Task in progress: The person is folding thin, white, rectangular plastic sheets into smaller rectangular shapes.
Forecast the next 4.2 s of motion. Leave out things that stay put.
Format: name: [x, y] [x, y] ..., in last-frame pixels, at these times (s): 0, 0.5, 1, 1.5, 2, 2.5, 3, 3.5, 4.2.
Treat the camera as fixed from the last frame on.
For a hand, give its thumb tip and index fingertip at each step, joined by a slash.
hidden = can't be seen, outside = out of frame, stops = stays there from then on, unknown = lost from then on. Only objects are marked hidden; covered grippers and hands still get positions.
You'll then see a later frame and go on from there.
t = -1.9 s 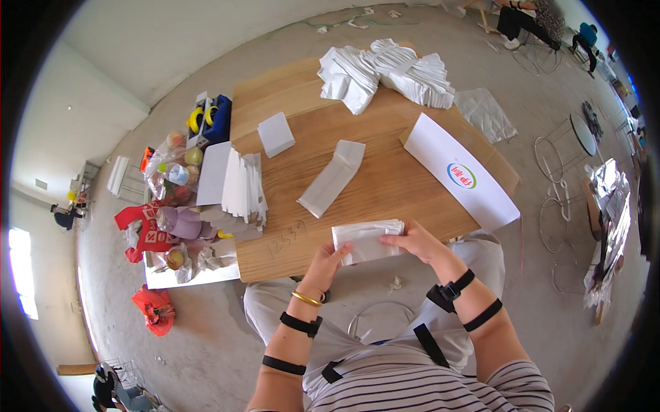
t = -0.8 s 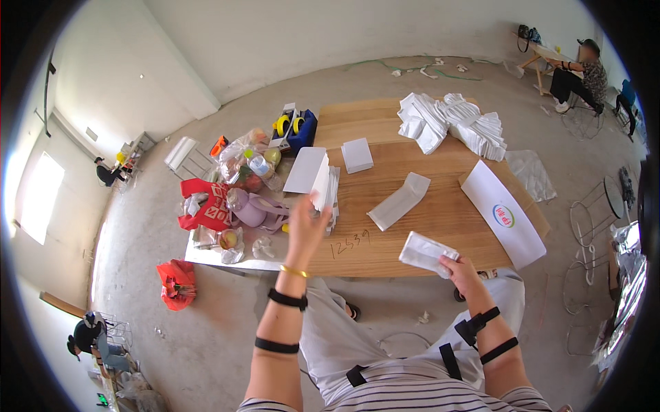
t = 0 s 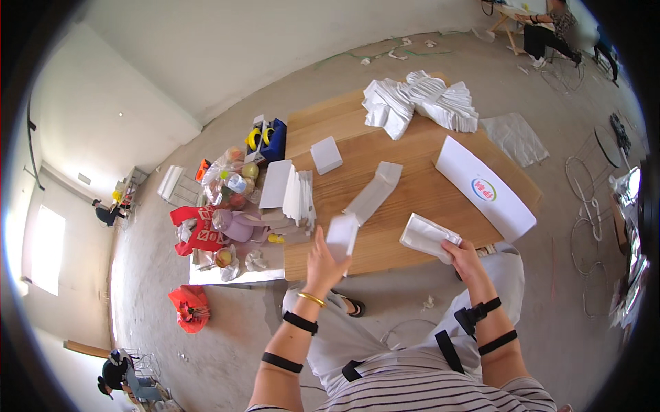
folded white plastic sheets: [430, 238] [447, 241] [425, 252] [416, 261] [418, 261] [410, 258] [409, 260] [403, 264] [400, 262]
flat white cardboard box: [341, 237] [364, 248] stops
left hand: [346, 255]/[315, 224] [366, 265]/[337, 232] [394, 270]/[381, 229] [398, 253]/[401, 255] [382, 244]/[386, 244] [377, 272]/[385, 236] [376, 273]/[387, 255] [376, 272]/[387, 252] [376, 273]/[389, 243]
right hand: [442, 240]/[439, 238] [459, 245]/[456, 243] [436, 253]/[433, 255] [428, 262]/[424, 261] [424, 264]/[420, 261] [416, 262]/[417, 263] [415, 262]/[416, 261] [408, 267]/[408, 267] [406, 264]/[407, 261]

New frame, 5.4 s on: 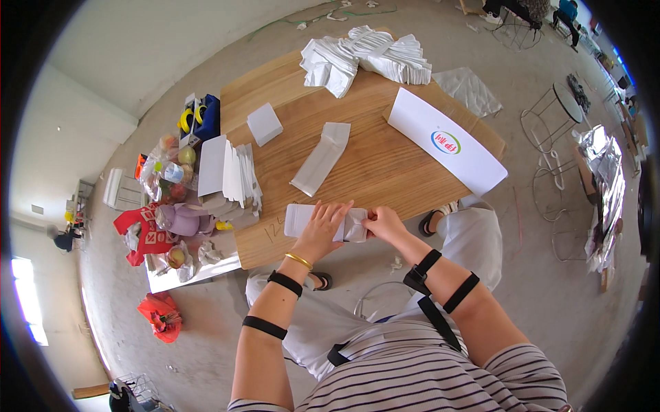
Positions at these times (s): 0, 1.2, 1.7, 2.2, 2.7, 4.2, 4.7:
folded white plastic sheets: [354, 224] [372, 191] [364, 166] [373, 170] hidden hidden hidden
flat white cardboard box: [313, 221] [345, 221] [339, 216] [336, 221] [340, 216] [346, 220] [347, 216]
left hand: [341, 243]/[351, 200] [389, 214]/[351, 175] [388, 190]/[333, 158] [389, 201]/[347, 158] [385, 210]/[361, 164] [377, 228]/[359, 185] [375, 224]/[362, 188]
right hand: [362, 221]/[364, 222] [381, 187]/[386, 184] [370, 171]/[375, 164] [375, 172]/[385, 167] [376, 185]/[379, 183] [383, 222]/[381, 218] [381, 216]/[382, 212]

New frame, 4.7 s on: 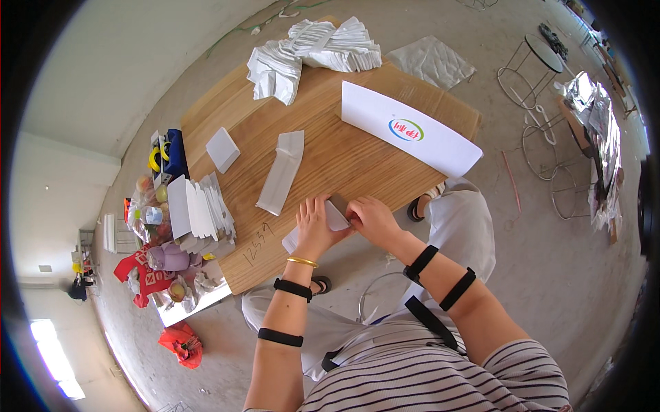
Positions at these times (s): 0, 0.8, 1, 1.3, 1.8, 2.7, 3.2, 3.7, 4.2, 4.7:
left hand: [349, 229]/[327, 196] [349, 229]/[328, 194] [348, 229]/[329, 200] [346, 230]/[329, 202] [344, 234]/[334, 204] [349, 233]/[333, 195] [349, 239]/[335, 200] [348, 241]/[340, 204] [347, 240]/[341, 205] [348, 239]/[333, 194]
right hand: [353, 220]/[353, 216] [353, 219]/[341, 204] [352, 219]/[341, 205] [350, 219]/[344, 207] [350, 218]/[351, 208] [349, 214]/[352, 211] [347, 216]/[353, 212] [346, 219]/[350, 214] [348, 227]/[350, 221] [342, 219]/[343, 213]

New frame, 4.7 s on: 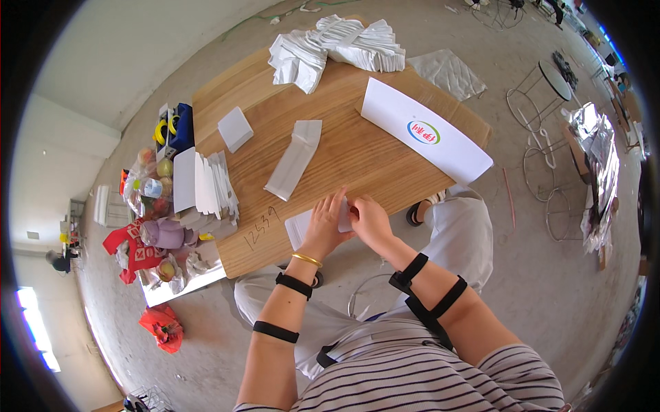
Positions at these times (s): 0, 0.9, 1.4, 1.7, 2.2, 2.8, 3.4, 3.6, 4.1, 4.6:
flat white cardboard box: [318, 224] [312, 229] [320, 204] [322, 196] [333, 201] stops
left hand: [353, 232]/[345, 186] [347, 222]/[336, 190] [313, 194]/[315, 183] [316, 212]/[306, 192] [334, 210]/[321, 195] [327, 198]/[318, 186] [319, 196]/[326, 193] [319, 198]/[326, 194] [316, 198]/[326, 187] [319, 199]/[325, 192]
right hand: [349, 211]/[350, 206] [354, 220]/[351, 206] [345, 209]/[346, 200] [345, 205]/[345, 194] [349, 206]/[347, 191] [340, 207]/[346, 184] [338, 188]/[345, 191] [339, 189]/[344, 192] [344, 183]/[345, 193] [341, 188]/[345, 191]

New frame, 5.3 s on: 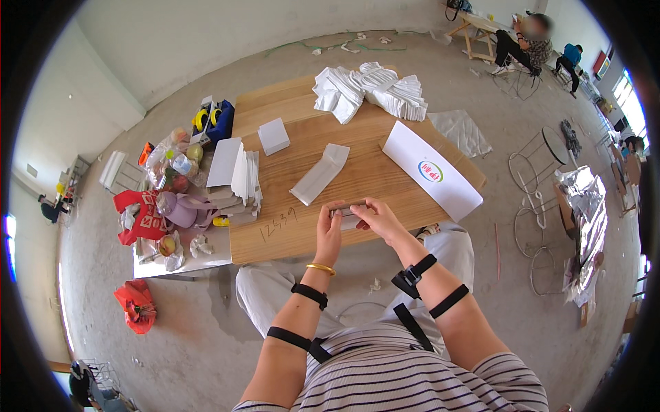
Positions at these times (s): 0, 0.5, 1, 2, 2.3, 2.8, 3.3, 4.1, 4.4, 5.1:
flat white cardboard box: [349, 217] [349, 218] [351, 217] [350, 261] [344, 294] [359, 294] [366, 298] stops
left hand: [341, 213]/[343, 203] [333, 211]/[344, 203] [339, 206]/[344, 205] [343, 229]/[348, 232] [335, 261]/[343, 266] [372, 308]/[344, 270] [376, 311]/[354, 272] [374, 312]/[356, 280] stops
right hand: [351, 208]/[353, 211] [351, 207]/[355, 211] [355, 202]/[354, 199] [357, 229]/[359, 228] [352, 270]/[358, 270] [359, 280]/[367, 281] [371, 290]/[373, 289] [375, 301]/[373, 289] [368, 298]/[371, 292] [371, 296]/[371, 290]

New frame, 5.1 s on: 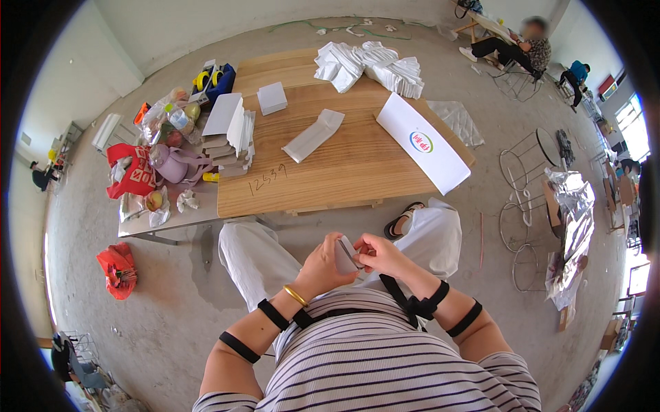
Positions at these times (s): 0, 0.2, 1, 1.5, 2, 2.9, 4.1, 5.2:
flat white cardboard box: [345, 257] [345, 258] [333, 256] [305, 276] [301, 277] [302, 281] [302, 283] [287, 251]
left hand: [356, 274]/[340, 235] [356, 275]/[342, 234] [345, 263]/[333, 235] [311, 267]/[302, 246] [302, 269]/[296, 250] [298, 262]/[300, 254] [297, 266]/[299, 260] [287, 258]/[283, 241]
right hand: [353, 257]/[354, 251] [353, 259]/[355, 253] [341, 250]/[338, 244] [316, 254]/[312, 247] [312, 253]/[312, 251] [312, 256]/[313, 252] [314, 257]/[311, 255] [312, 249]/[303, 242]

